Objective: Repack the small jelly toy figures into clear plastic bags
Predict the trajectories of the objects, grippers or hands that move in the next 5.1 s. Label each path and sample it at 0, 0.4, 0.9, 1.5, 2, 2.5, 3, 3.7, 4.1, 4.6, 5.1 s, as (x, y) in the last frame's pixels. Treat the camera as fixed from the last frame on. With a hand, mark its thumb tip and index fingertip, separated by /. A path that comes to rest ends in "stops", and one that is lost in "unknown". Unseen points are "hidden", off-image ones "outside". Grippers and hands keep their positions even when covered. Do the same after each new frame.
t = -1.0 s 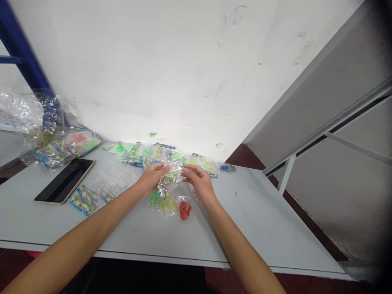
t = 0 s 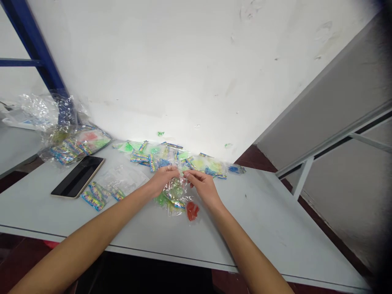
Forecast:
clear bag with a green jelly figure and colorful header: (176, 190) (182, 182) (180, 184) (177, 184) (176, 187) (179, 182) (198, 166) stops
clear plastic bag with colorful header: hidden hidden hidden hidden hidden hidden hidden hidden (112, 183) (148, 170) (171, 166)
left hand: (182, 175)/(178, 175) (184, 169)/(180, 172) (182, 166)/(182, 172) (183, 170)/(178, 174) (181, 166)/(177, 175) (177, 163)/(175, 171) (140, 174)/(139, 176) (112, 189)/(113, 186) (99, 185)/(107, 179) (153, 152)/(160, 145) (162, 163)/(175, 156)
right hand: (185, 173)/(182, 174) (193, 167)/(190, 169) (189, 172)/(186, 169) (190, 171)/(185, 170) (185, 176)/(187, 180) (190, 173)/(189, 171) (208, 168)/(203, 164) (191, 179)/(186, 180) (192, 177)/(187, 178) (165, 179)/(159, 182) (175, 168)/(179, 159)

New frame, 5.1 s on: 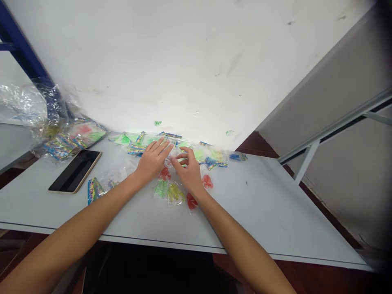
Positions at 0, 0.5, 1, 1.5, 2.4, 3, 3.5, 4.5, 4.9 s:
left hand: (161, 155)/(175, 146) (159, 159)/(172, 148) (155, 155)/(168, 150) (164, 154)/(167, 153) (164, 154)/(167, 153) (164, 153)/(167, 150) (160, 153)/(169, 144) (163, 156)/(169, 152) (159, 160)/(177, 149)
right hand: (175, 159)/(178, 149) (177, 162)/(171, 161) (180, 163)/(178, 164) (177, 164)/(173, 163) (175, 163)/(172, 165) (175, 157)/(178, 156) (174, 159)/(179, 152) (177, 159)/(176, 158) (175, 162)/(167, 160)

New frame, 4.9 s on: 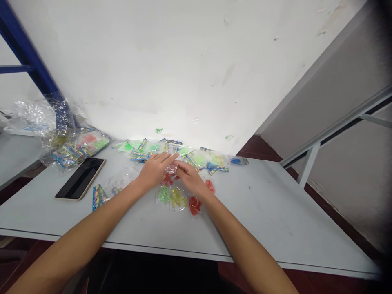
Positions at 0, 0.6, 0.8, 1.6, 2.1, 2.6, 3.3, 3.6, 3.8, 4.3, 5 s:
clear plastic bag with colorful header: (171, 167) (170, 167) (170, 170) (162, 164) (156, 169) (162, 165) (168, 162) (169, 166) (172, 166) (173, 168) (172, 173)
small red jelly figure: (167, 179) (167, 179) (167, 179) (167, 179) (164, 181) (172, 169) (175, 162) (173, 168) stops
left hand: (160, 166)/(178, 155) (161, 168)/(172, 148) (168, 172)/(178, 152) (157, 162)/(160, 146) (157, 157)/(155, 141) (159, 157)/(156, 142) (165, 163)/(164, 145) (167, 166)/(165, 146) (169, 168)/(169, 147) (172, 171)/(173, 149) (179, 177)/(176, 150)
right hand: (176, 167)/(168, 166) (180, 170)/(166, 161) (174, 172)/(171, 180) (173, 168)/(171, 167) (172, 178)/(160, 178) (180, 171)/(177, 171) (183, 159)/(184, 155) (180, 164)/(178, 164) (180, 163)/(182, 159) (176, 165)/(182, 155) (179, 165)/(183, 155)

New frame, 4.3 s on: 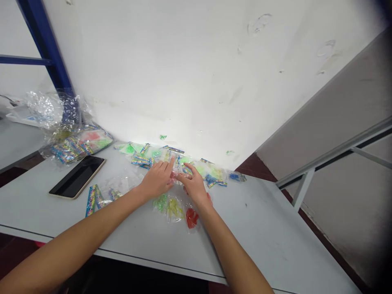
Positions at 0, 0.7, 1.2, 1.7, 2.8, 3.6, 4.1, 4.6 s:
clear plastic bag with colorful header: (173, 176) (172, 182) (168, 189) (168, 189) (168, 191) (168, 182) (168, 183) (169, 185)
small red jelly figure: (175, 176) (174, 178) (174, 180) (173, 183) (171, 185) (169, 179) (168, 179) (169, 182)
left hand: (172, 180)/(176, 157) (178, 186)/(179, 158) (176, 176)/(175, 176) (177, 176)/(175, 177) (175, 173)/(179, 176) (170, 166)/(176, 167) (169, 158)/(176, 168) (174, 169)/(174, 172)
right hand: (177, 174)/(184, 164) (180, 174)/(184, 164) (182, 174)/(184, 169) (180, 175)/(184, 177) (178, 177)/(179, 177) (183, 170)/(185, 166) (182, 172)/(179, 170) (180, 172)/(179, 173)

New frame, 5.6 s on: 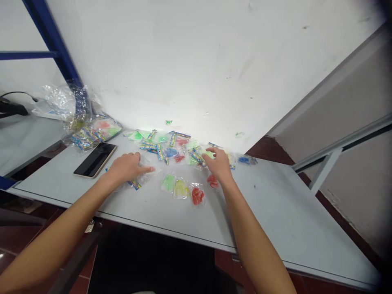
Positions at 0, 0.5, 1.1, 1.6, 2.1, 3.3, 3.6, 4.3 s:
clear plastic bag with colorful header: hidden (134, 172) (134, 170) (160, 158) (174, 164) (174, 166) (172, 165) (180, 163)
left hand: (153, 168)/(139, 162) (149, 168)/(144, 168) (142, 157)/(145, 159) (167, 146)/(169, 146) (184, 156)/(180, 158) (183, 157)/(181, 163) (182, 158)/(182, 157) (188, 169)/(192, 145)
right hand: (204, 154)/(205, 151) (202, 156)/(201, 154) (199, 156)/(198, 155) (190, 153)/(192, 148) (186, 154)/(187, 149) (192, 157)/(189, 158) (189, 161)/(184, 160) (185, 162)/(177, 161)

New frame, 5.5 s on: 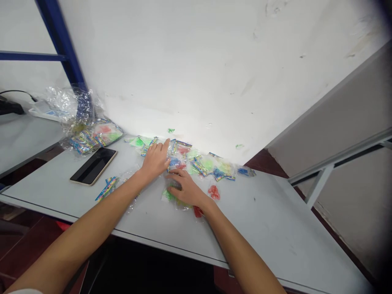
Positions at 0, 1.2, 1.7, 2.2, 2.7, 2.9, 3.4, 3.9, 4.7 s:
clear plastic bag with colorful header: (167, 164) (181, 167) (186, 168) (184, 169) (186, 170) (187, 170) (187, 172) (185, 170) (186, 166)
green jelly figure: (170, 194) (192, 167) (196, 166) (195, 168) (195, 169) (196, 169) (192, 171) (187, 170) (187, 166)
left hand: (169, 156)/(169, 139) (172, 170)/(184, 150) (178, 176)/(189, 153) (176, 176)/(186, 152) (177, 177)/(189, 154) (176, 177)/(189, 154) (183, 184)/(191, 156) (182, 178)/(190, 152) (191, 179)/(190, 145)
right hand: (171, 188)/(164, 180) (196, 163)/(197, 158) (203, 162)/(201, 158) (213, 158)/(211, 157) (200, 163)/(194, 163) (201, 163)/(194, 163) (197, 164)/(192, 165) (192, 164)/(191, 162) (196, 163)/(197, 158)

